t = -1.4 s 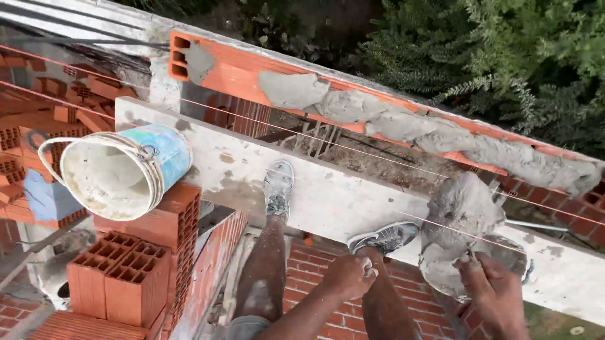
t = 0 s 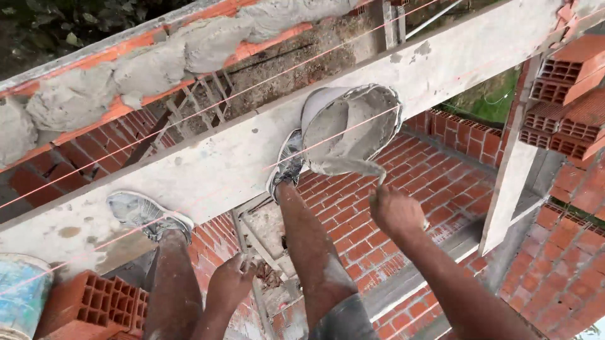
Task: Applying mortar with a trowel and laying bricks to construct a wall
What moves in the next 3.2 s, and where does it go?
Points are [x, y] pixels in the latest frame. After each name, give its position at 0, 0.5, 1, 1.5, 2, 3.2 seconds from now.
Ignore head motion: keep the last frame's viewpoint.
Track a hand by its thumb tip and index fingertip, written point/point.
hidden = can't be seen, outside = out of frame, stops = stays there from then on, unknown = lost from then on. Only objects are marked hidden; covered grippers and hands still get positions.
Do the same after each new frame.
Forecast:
metal mason's trowel: [348, 167] [331, 146] [339, 157] outside outside [135, 195]
left hand: [255, 269]/[247, 261] [267, 260]/[261, 256] [259, 264]/[248, 253] [174, 330]/[168, 306] outside/[158, 331] outside
right hand: [370, 194]/[379, 202] [345, 161]/[349, 167] [357, 178]/[356, 178] [29, 179]/[64, 179] outside [163, 208]/[169, 191]

